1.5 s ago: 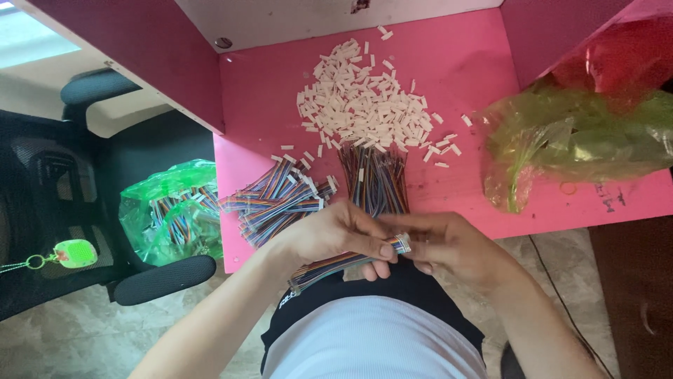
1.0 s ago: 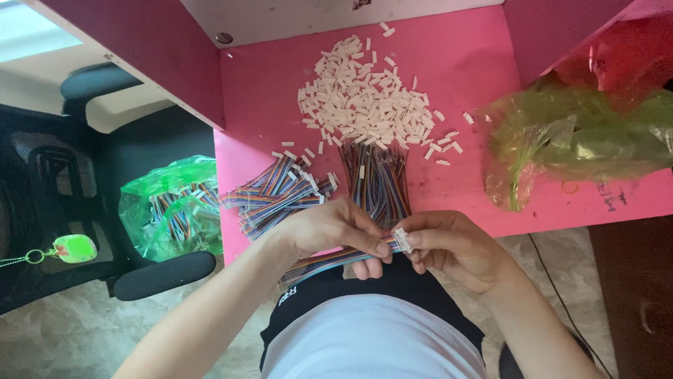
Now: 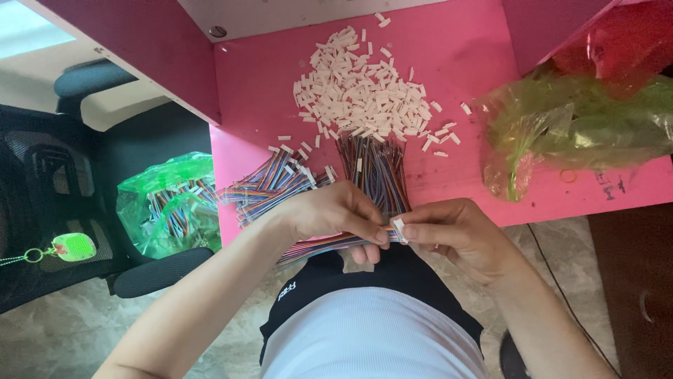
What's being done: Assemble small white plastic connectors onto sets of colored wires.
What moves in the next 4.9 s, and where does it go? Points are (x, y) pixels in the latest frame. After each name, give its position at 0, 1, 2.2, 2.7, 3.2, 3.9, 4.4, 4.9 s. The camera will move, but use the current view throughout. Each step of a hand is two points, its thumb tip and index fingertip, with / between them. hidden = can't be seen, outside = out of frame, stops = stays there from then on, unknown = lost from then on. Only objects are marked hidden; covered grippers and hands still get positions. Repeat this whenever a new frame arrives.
multicolored ribbon wire set: (336, 243) (335, 224) (354, 219) (349, 224) (294, 201) (278, 203) stops
small white plastic connector: (400, 230) (391, 206) (393, 202) (388, 207) (321, 189) (313, 182) stops
multicolored ribbon wire set: hidden hidden hidden hidden hidden (404, 188) (394, 164) (387, 173)
left hand: (384, 237)/(383, 245) (379, 224)/(379, 236) (386, 217)/(377, 216) (378, 218)/(372, 220) (327, 186)/(323, 173) (368, 205)/(367, 198) (389, 192)/(384, 197) (390, 200)/(399, 207)
right hand: (409, 231)/(396, 224) (399, 218)/(394, 212) (399, 209)/(392, 204) (393, 213)/(387, 207) (389, 215)/(407, 217) (424, 211)/(421, 209) (400, 211)/(387, 222) (386, 224)/(382, 230)

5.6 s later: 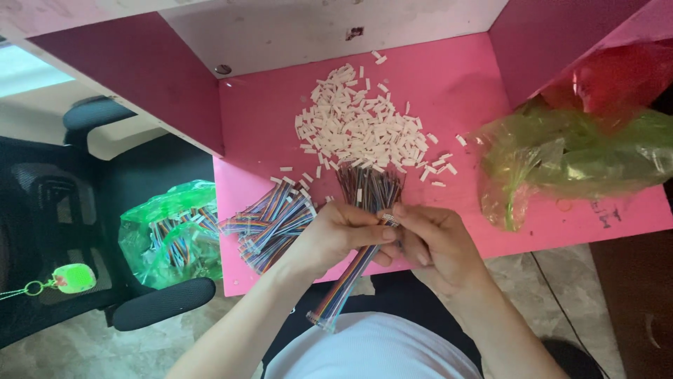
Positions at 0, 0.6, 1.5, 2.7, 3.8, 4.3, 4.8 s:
multicolored ribbon wire set: (351, 272) (345, 256) (347, 259) (333, 269) (332, 266) (338, 260) (340, 252)
small white plastic connector: hidden (404, 242) (401, 237) (395, 257) (392, 248) (393, 242) (388, 238)
left hand: (389, 232)/(393, 238) (376, 223)/(385, 230) (375, 223)/(386, 225) (381, 261)/(378, 274) (379, 259)/(377, 266) (379, 253)/(379, 264) (382, 249)/(372, 260)
right hand: (401, 212)/(387, 224) (413, 217)/(389, 214) (411, 227)/(393, 207) (408, 256)/(390, 248) (401, 251)/(389, 239) (394, 249)/(388, 244) (391, 245)/(388, 239)

